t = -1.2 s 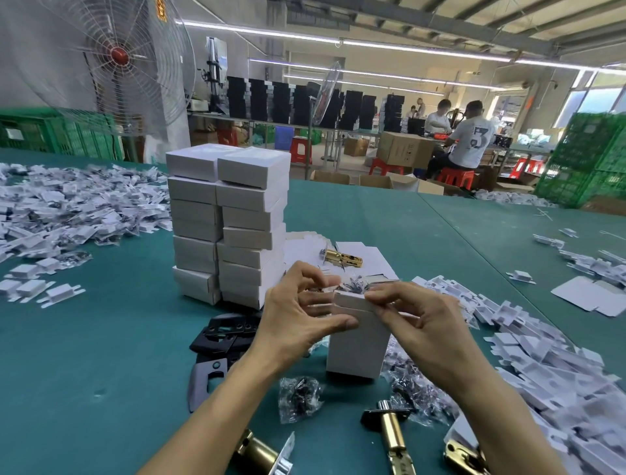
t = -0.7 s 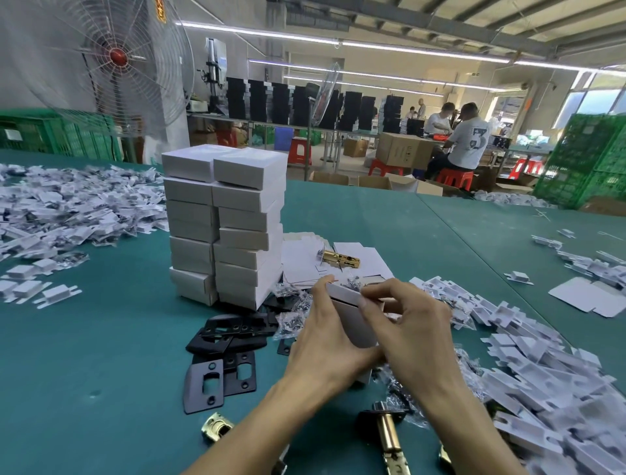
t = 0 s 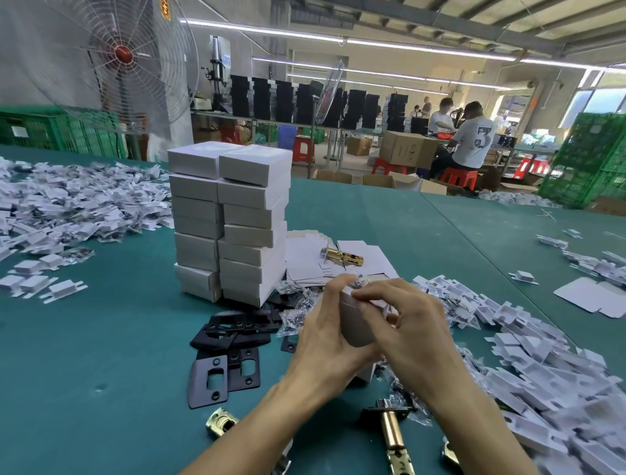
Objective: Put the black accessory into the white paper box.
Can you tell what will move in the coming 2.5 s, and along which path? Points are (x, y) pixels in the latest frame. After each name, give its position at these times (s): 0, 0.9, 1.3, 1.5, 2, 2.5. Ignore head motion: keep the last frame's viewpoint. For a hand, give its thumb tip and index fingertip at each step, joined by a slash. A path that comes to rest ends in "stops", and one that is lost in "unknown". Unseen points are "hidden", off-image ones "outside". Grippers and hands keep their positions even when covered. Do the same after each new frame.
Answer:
white paper box: (358, 328) (362, 328) (366, 323) (385, 295) (361, 248) (245, 126)
left hand: (393, 343)/(360, 280) (386, 340)/(366, 277) (397, 344)/(356, 263) (404, 344)/(377, 265) (378, 273)/(337, 239) (268, 121)/(225, 109)
right hand: (360, 305)/(350, 295) (360, 320)/(352, 295) (369, 308)/(361, 292) (417, 275)/(414, 267) (399, 270)/(392, 257) (388, 284)/(377, 274)

